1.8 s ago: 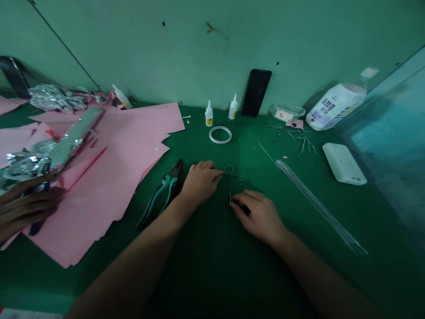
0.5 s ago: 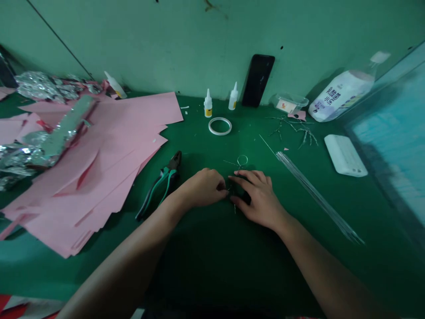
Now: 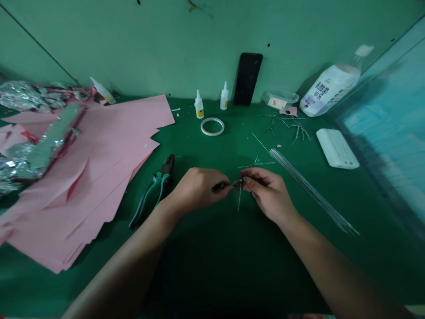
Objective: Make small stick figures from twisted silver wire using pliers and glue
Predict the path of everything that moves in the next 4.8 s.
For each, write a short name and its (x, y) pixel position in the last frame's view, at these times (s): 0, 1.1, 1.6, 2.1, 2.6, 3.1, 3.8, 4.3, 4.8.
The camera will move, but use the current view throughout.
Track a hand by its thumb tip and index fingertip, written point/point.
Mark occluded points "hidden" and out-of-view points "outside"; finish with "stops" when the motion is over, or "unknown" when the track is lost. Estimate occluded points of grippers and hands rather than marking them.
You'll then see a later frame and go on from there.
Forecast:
silver wire stick figure: (244, 177) (241, 181) (233, 178) (235, 181) (235, 180) (236, 182) (233, 179) stops
left hand: (227, 186)/(229, 188) (230, 189)/(225, 195) (232, 195)/(228, 201) (230, 190)/(231, 183) (233, 194)/(233, 174) (236, 195)/(235, 164) (239, 187)/(232, 160) (237, 192)/(233, 157) (236, 192)/(225, 156)
right hand: (244, 179)/(241, 173) (240, 179)/(237, 179) (251, 168)/(249, 168) (240, 190)/(233, 170) (237, 189)/(230, 170) (238, 187)/(232, 163) (236, 188)/(233, 170) (238, 189)/(232, 169) (239, 189)/(226, 171)

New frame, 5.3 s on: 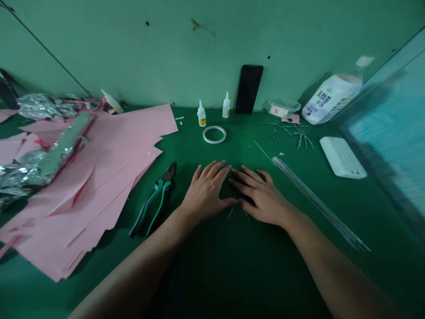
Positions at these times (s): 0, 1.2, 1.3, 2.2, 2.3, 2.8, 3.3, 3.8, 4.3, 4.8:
left hand: (238, 200)/(231, 167) (220, 178)/(219, 173) (223, 182)/(219, 173) (227, 188)/(227, 196) (227, 191)/(226, 199) (233, 188)/(234, 193) (235, 191)/(238, 195) (237, 194)/(238, 201) (234, 196)/(238, 194) (235, 195)/(239, 195)
right hand: (240, 198)/(228, 180) (235, 206)/(243, 201) (237, 206)/(243, 203) (247, 192)/(248, 171) (248, 193)/(246, 176) (245, 191)/(241, 193) (243, 194)/(240, 194) (245, 194)/(239, 194) (245, 190)/(239, 190) (242, 196)/(240, 193)

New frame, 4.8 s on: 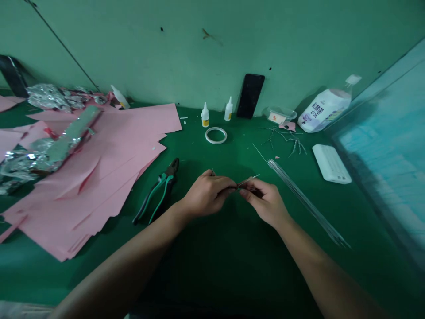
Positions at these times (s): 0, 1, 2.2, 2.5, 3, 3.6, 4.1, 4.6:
silver wire stick figure: (239, 186) (239, 188) (219, 186) (219, 186) (218, 184) (224, 182) (224, 185) (228, 186)
left hand: (233, 190)/(237, 191) (235, 194)/(235, 199) (224, 193)/(226, 179) (222, 198)/(228, 173) (218, 192)/(220, 172) (216, 195)/(216, 185) (218, 212)/(222, 207) (221, 205)/(220, 207)
right hand: (239, 190)/(237, 189) (240, 190)/(238, 190) (226, 207)/(225, 194) (225, 206)/(220, 187) (224, 206)/(219, 183) (223, 206)/(222, 183) (223, 205)/(222, 182) (234, 187)/(231, 188)

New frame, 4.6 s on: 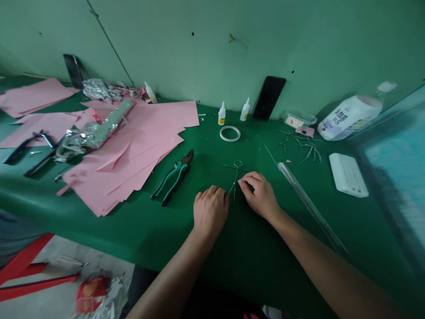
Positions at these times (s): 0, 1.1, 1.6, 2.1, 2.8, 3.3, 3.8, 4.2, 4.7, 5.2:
silver wire stick figure: (236, 180) (248, 180) (251, 181) (251, 183) (243, 182) (239, 190) (236, 191) (234, 187) (230, 178) (230, 177)
left hand: (226, 196)/(225, 198) (234, 193)/(236, 192) (236, 194)/(238, 190) (242, 197)/(242, 202) (237, 200)/(239, 205) (230, 210)/(229, 208) (233, 217)/(232, 219) (232, 208)/(234, 196) (229, 197)/(231, 187) (229, 198)/(231, 188)
right hand: (241, 181)/(238, 183) (243, 183)/(245, 185) (243, 182)/(243, 178) (240, 184)/(239, 184) (238, 184)/(235, 181) (242, 185)/(241, 186) (236, 188)/(233, 184) (238, 191)/(231, 184) (240, 188)/(232, 183) (236, 194)/(233, 184)

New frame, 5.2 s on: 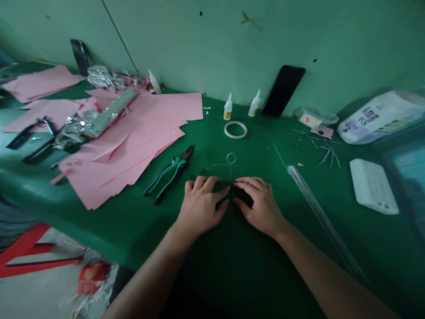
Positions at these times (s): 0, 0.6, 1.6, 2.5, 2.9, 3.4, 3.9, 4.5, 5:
left hand: (227, 200)/(231, 189) (229, 200)/(230, 189) (228, 201)/(237, 197) (229, 201)/(236, 197) (229, 201)/(236, 197) (229, 201)/(235, 197) (228, 201)/(235, 197) (225, 201)/(234, 197) (220, 193)/(225, 188)
right hand: (235, 197)/(233, 186) (238, 197)/(230, 191) (234, 198)/(233, 186) (239, 185)/(225, 173) (242, 183)/(227, 173) (236, 186)/(222, 176) (236, 183)/(222, 176) (235, 183)/(222, 173) (242, 181)/(227, 169)

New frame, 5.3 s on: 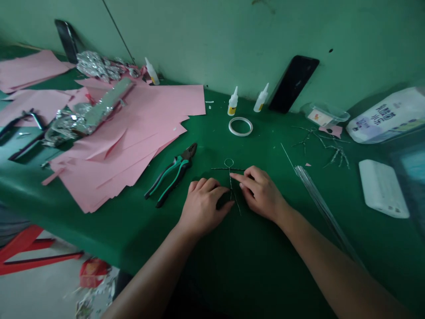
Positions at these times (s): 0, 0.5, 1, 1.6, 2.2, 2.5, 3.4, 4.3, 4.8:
silver wire stick figure: (231, 182) (232, 182) (232, 181) (240, 190) (241, 192) (241, 192) (240, 192) (227, 188) (227, 189)
left hand: (231, 201)/(230, 191) (229, 199)/(233, 192) (227, 196)/(228, 194) (228, 197)/(233, 197) (229, 196)/(232, 196) (228, 195)/(232, 196) (227, 197)/(231, 197) (232, 227)/(235, 213) (229, 226)/(233, 220)
right hand: (244, 184)/(232, 174) (238, 187)/(228, 177) (235, 193)/(228, 180) (240, 190)/(234, 193) (236, 191)/(236, 195) (238, 192)/(236, 195) (239, 194)/(233, 196) (232, 195)/(226, 183) (237, 195)/(230, 185)

